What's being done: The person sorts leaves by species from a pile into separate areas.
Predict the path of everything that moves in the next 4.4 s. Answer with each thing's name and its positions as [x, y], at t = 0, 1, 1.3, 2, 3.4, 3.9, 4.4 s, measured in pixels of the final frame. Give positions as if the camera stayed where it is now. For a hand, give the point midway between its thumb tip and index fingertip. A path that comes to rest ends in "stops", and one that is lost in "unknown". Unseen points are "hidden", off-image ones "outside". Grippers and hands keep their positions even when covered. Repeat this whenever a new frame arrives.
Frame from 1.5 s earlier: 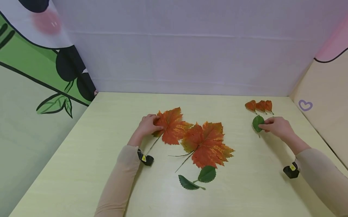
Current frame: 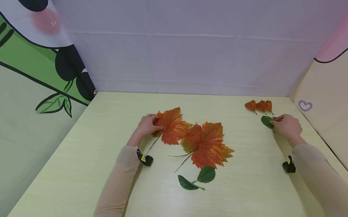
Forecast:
round green leaf: [207, 174] [207, 174] [207, 174] [206, 175] [224, 151] [242, 135] [255, 127]
right hand: [266, 123] [235, 134] [221, 144] [202, 170] [221, 148] [234, 132] [247, 123]

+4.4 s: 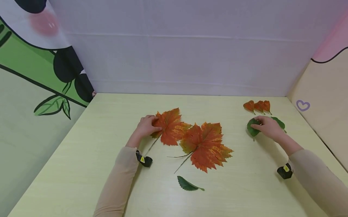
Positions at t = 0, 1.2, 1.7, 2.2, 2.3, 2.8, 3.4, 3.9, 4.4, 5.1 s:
narrow curled green leaf: [186, 184] [186, 184] [186, 184] [186, 184] [186, 184] [186, 184] [186, 184] [185, 183] [185, 183] [191, 177]
right hand: [245, 123] [250, 120] [247, 122] [226, 139] [221, 142] [198, 164] [182, 186] [181, 184] [181, 183] [187, 176]

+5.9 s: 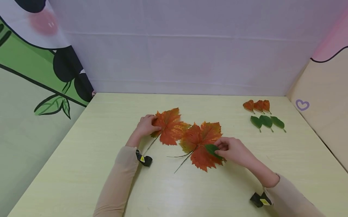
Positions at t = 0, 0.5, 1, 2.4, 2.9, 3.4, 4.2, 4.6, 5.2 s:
narrow curled green leaf: [214, 151] [233, 134] [246, 123] [246, 119] stops
orange maple leaf: [170, 127] [170, 127] [169, 127] [165, 121] [158, 114] [143, 109] [128, 109] [128, 109] [125, 109]
right hand: [209, 150] [230, 134] [242, 124] [214, 130] [211, 134] [210, 131] stops

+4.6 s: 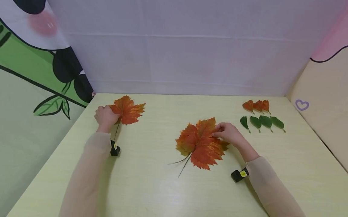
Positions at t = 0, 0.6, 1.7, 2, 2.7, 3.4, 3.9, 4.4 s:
large orange maple leaf with straight stem: [201, 139] [201, 138] [205, 136] [206, 134] [210, 133] [210, 133] [205, 132] [204, 119]
orange maple leaf with curved stem: [204, 156] [204, 156] [204, 155] [200, 152] [187, 138] [164, 111] [160, 112] [161, 113]
left hand: [111, 112] [157, 120] [182, 138] [180, 137] [172, 127] [147, 111] [142, 114] [143, 116]
right hand: [208, 133] [210, 132] [212, 127] [214, 126] [215, 124] [213, 123] [208, 122] [205, 107]

